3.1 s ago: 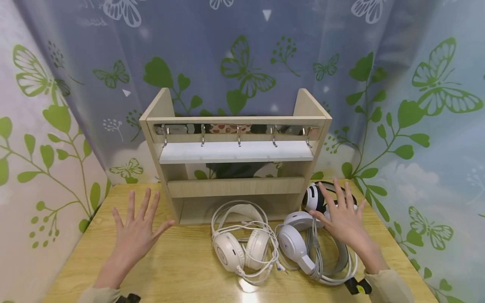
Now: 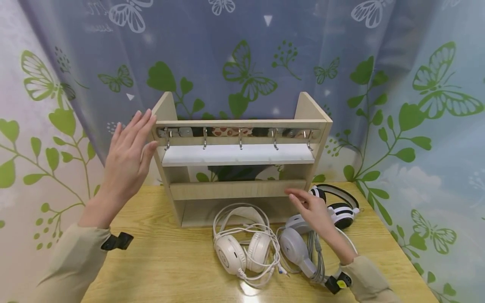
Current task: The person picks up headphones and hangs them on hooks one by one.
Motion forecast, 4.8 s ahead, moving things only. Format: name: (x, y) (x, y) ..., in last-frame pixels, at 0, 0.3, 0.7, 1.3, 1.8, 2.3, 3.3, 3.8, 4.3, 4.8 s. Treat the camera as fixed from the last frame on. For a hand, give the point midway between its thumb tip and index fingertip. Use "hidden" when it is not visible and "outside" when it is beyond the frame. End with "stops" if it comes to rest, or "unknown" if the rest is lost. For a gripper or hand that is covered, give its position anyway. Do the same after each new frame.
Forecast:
right hand: (285, 191) (282, 193) (278, 196) (267, 203) (261, 204) stops

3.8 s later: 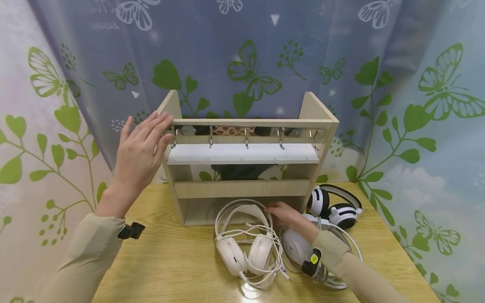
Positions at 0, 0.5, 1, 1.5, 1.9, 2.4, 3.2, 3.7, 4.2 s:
cream-white headphones with white cable: (246, 242) (244, 243) (243, 245) (242, 246) (242, 246) (244, 247) (245, 248) (248, 251) (250, 253)

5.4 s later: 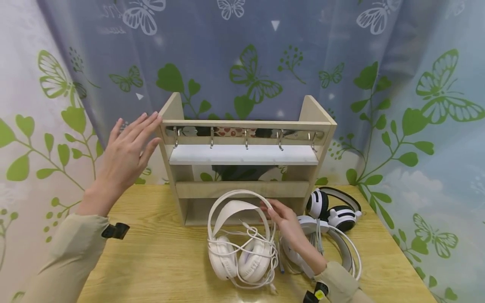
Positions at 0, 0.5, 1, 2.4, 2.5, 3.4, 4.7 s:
cream-white headphones with white cable: (241, 242) (239, 236) (234, 230) (211, 216) (209, 215) (196, 210) (182, 198)
right hand: (264, 202) (262, 197) (258, 192) (238, 181) (236, 180) (224, 174) (212, 161)

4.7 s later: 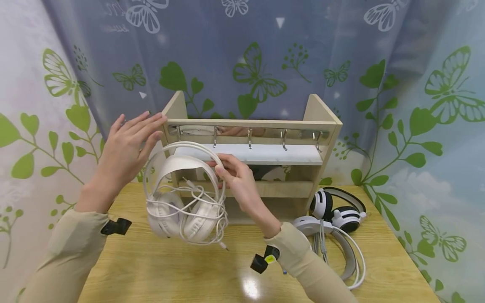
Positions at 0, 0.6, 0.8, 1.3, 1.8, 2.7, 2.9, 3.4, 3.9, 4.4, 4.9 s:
cream-white headphones with white cable: (184, 198) (184, 196) (185, 193) (186, 190) (187, 189) (189, 188) stops
right hand: (215, 161) (213, 161) (213, 161) (213, 161) (214, 161) (220, 163) (223, 165) (235, 167) (250, 168) (265, 169) (284, 174)

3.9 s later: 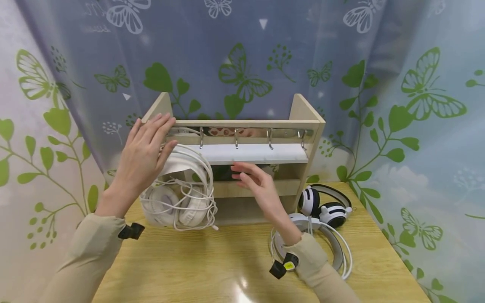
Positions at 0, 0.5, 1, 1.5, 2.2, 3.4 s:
right hand: (238, 168) (252, 168) (271, 172) (296, 177) (320, 189) (339, 223)

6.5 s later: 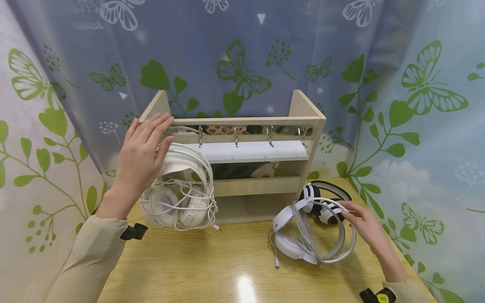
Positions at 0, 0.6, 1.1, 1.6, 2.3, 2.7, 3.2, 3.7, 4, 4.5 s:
white and grey headphones with grey cable: (309, 233) (305, 224) (300, 223) (301, 222) (297, 226) (295, 226) (291, 227) stops
right hand: (334, 204) (319, 188) (307, 184) (310, 184) (309, 187) (308, 188) (308, 191) stops

